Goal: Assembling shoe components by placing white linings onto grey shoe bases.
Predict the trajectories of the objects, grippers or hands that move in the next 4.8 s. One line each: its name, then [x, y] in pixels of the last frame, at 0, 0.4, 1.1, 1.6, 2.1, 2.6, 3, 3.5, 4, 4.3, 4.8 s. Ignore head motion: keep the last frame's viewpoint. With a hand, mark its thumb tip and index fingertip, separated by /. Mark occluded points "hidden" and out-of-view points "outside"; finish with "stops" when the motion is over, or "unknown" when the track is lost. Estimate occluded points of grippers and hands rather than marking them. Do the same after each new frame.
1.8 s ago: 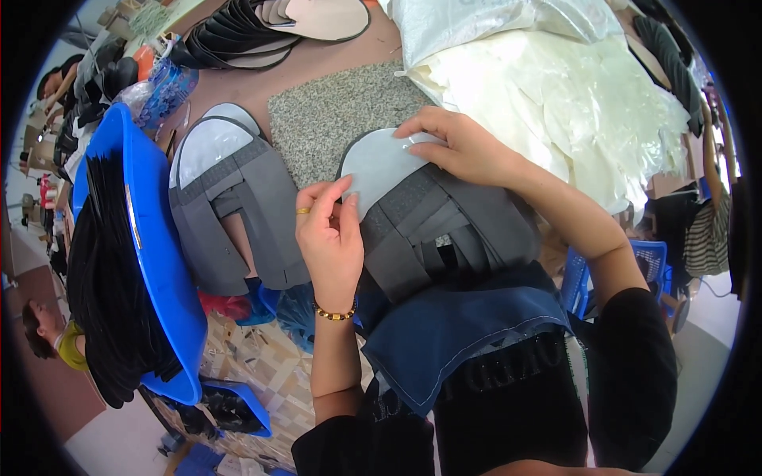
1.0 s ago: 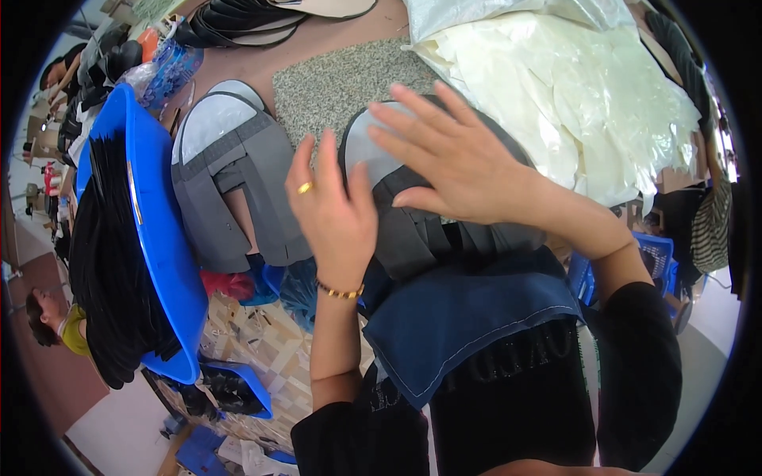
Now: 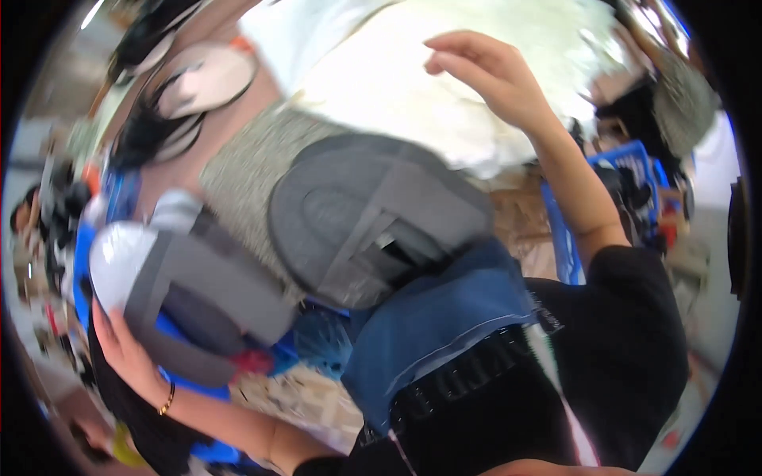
white half-round lining: [119, 259] [147, 248] stops
white half-round lining: hidden hidden hidden hidden [497, 115] [506, 114] [472, 192] [340, 230] [322, 201] stops
left hand: [111, 311]/[97, 298] [318, 160]/[304, 130] [506, 98]/[503, 90] [500, 94]/[494, 89] [516, 141]/[527, 135] [502, 107]/[512, 100] [496, 183]/[518, 176] [322, 252]/[314, 244] [293, 227]/[284, 215] [298, 225]/[289, 212] [301, 284]/[291, 259]
right hand: [445, 59]/[426, 48] [510, 88]/[505, 76] [533, 95]/[528, 92] [533, 101]/[527, 91] [527, 104]/[514, 90] [529, 102]/[512, 92] [526, 98]/[511, 91] [386, 210]/[381, 195] [333, 182]/[326, 172] [332, 183]/[325, 174] [365, 167]/[351, 151]

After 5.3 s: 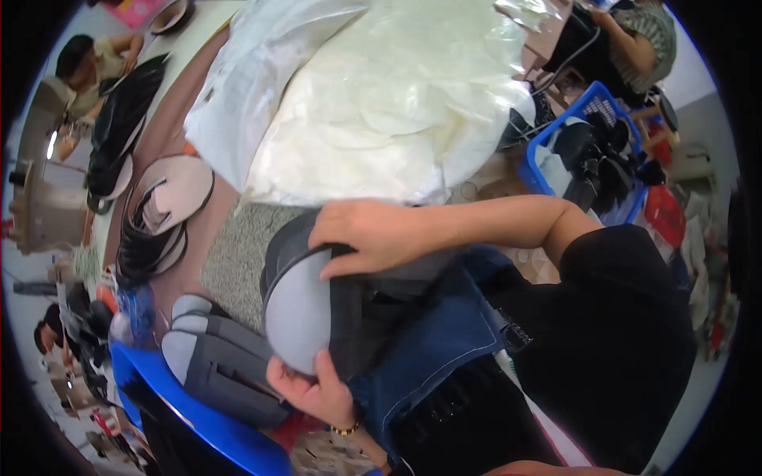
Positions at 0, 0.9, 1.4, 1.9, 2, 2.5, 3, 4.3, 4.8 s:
white half-round lining: [298, 312] [186, 353] stops
grey shoe upper: [355, 312] [228, 367] stops
white half-round lining: hidden hidden hidden hidden hidden [450, 33] [447, 38] [301, 139] [304, 297]
left hand: [320, 352]/[274, 344] [262, 219]/[238, 191] [391, 78]/[378, 59] [399, 78]/[381, 57] [399, 79]/[381, 56] [453, 47]/[434, 45] [425, 44]/[418, 53] [368, 185]/[354, 176] [325, 318]/[311, 319]
right hand: [332, 273]/[314, 247] [415, 26]/[410, 18] [407, 32]/[405, 30] [442, 29]/[445, 29] [443, 28]/[443, 29] [444, 25]/[443, 26] [447, 25]/[452, 30] [342, 146]/[345, 161] [338, 255]/[340, 249]

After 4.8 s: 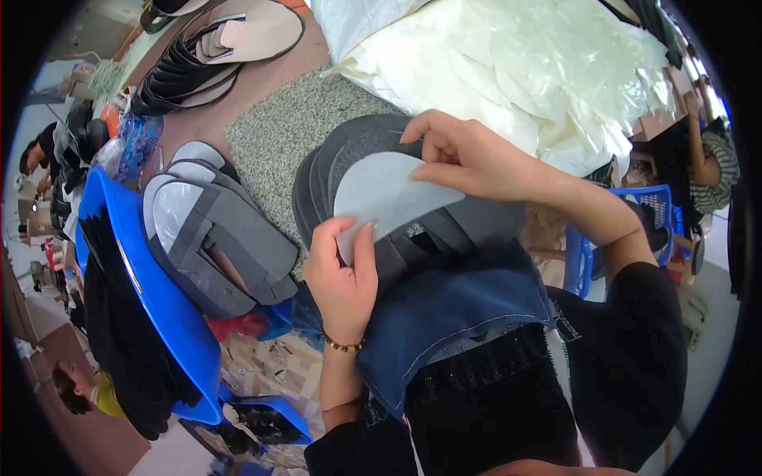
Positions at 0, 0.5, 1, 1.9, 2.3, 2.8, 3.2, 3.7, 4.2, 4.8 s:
white half-round lining: [383, 193] [378, 172] [372, 173] [379, 210] [172, 203] [174, 195] [180, 176] [164, 189] stops
grey shoe upper: [423, 226] [423, 226] [409, 213] [414, 245] [226, 232] [224, 217] [230, 212] [198, 224] stops
left hand: [364, 231]/[348, 224] [364, 202]/[348, 199] [342, 253]/[331, 232] [363, 245]/[323, 212] [164, 226]/[145, 217] [156, 217]/[147, 214] [160, 190]/[150, 187] [323, 206]/[317, 178] [493, 104]/[499, 83] [516, 43]/[510, 31]
right hand: [423, 172]/[425, 167] [404, 145]/[399, 137] [454, 171]/[422, 146] [434, 202]/[407, 165] [401, 184]/[379, 158] [413, 175]/[392, 146] [406, 187]/[395, 160] [434, 157]/[432, 136] [572, 50]/[574, 54] [571, 28]/[572, 28]

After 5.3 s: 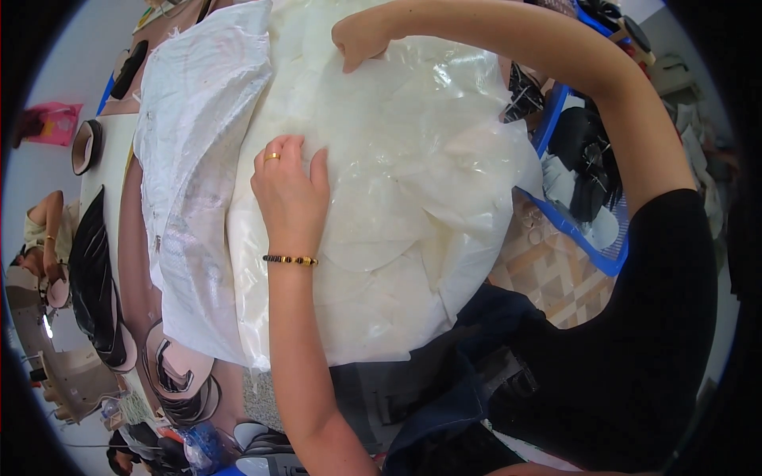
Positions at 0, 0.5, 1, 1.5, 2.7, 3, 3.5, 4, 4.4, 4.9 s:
white half-round lining: hidden hidden [373, 137] [357, 306] [336, 383] [335, 385] [342, 457] [259, 469] stops
grey shoe upper: [381, 393] [381, 393] [381, 393] [381, 393] [381, 393] [384, 390] [393, 435] [305, 468] stops
left hand: [320, 155]/[301, 139] [315, 111]/[310, 83] [298, 79]/[313, 81] [332, 362]/[298, 359] [342, 418]/[334, 412] [369, 434]/[349, 428] outside/[324, 470] outside [325, 320]/[291, 297] [429, 149]/[398, 122]
right hand: [359, 71]/[369, 62] [353, 75]/[357, 66] [411, 131]/[405, 130] [379, 306]/[365, 299] [323, 381]/[314, 378] [341, 373]/[314, 379] [360, 469]/[331, 462] [390, 203]/[374, 180] [348, 79]/[363, 70] [350, 79]/[368, 80]

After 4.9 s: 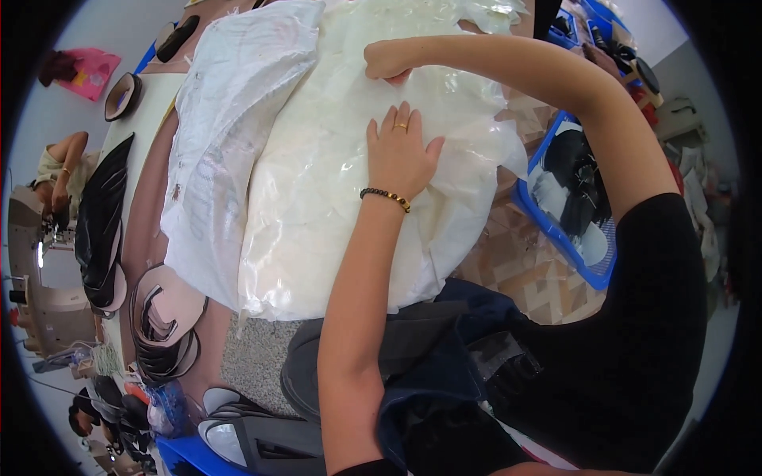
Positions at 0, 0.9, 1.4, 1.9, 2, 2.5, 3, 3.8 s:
white half-round lining: hidden [325, 162] [360, 359] [324, 368] [321, 364] [326, 358] [327, 393] [235, 453]
grey shoe upper: [387, 351] [387, 351] [387, 351] [387, 351] [387, 351] [361, 383] [359, 419] [279, 459]
left hand: [437, 139]/[414, 115] [427, 114]/[401, 78] [333, 401]/[311, 403] [312, 401]/[307, 394] [310, 395]/[304, 389] [332, 403]/[321, 392] [334, 427]/[302, 432] [252, 387]/[231, 377]
right hand: [379, 76]/[393, 80] [378, 136]/[396, 120] [347, 332]/[357, 323] [316, 361]/[304, 356] [316, 358]/[304, 353] [347, 332]/[323, 334] [334, 387]/[312, 376] [417, 74]/[410, 66]

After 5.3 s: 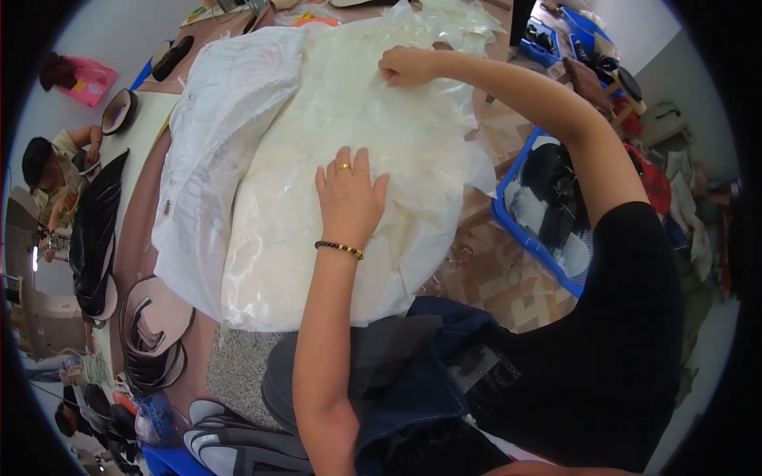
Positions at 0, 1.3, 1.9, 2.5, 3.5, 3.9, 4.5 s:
white half-round lining: hidden hidden hidden hidden [409, 22] outside [344, 391]
left hand: [384, 179]/[364, 154] [320, 273]/[322, 257] [223, 280]/[209, 267] [416, 169]/[400, 148] [439, 147]/[416, 127] [337, 111]/[373, 116] [329, 403]/[304, 395]
right hand: [395, 85]/[395, 79] [364, 225]/[355, 215] [420, 111]/[413, 100] [426, 104]/[423, 97] [421, 29]/[422, 32] outside [346, 373]/[329, 371]

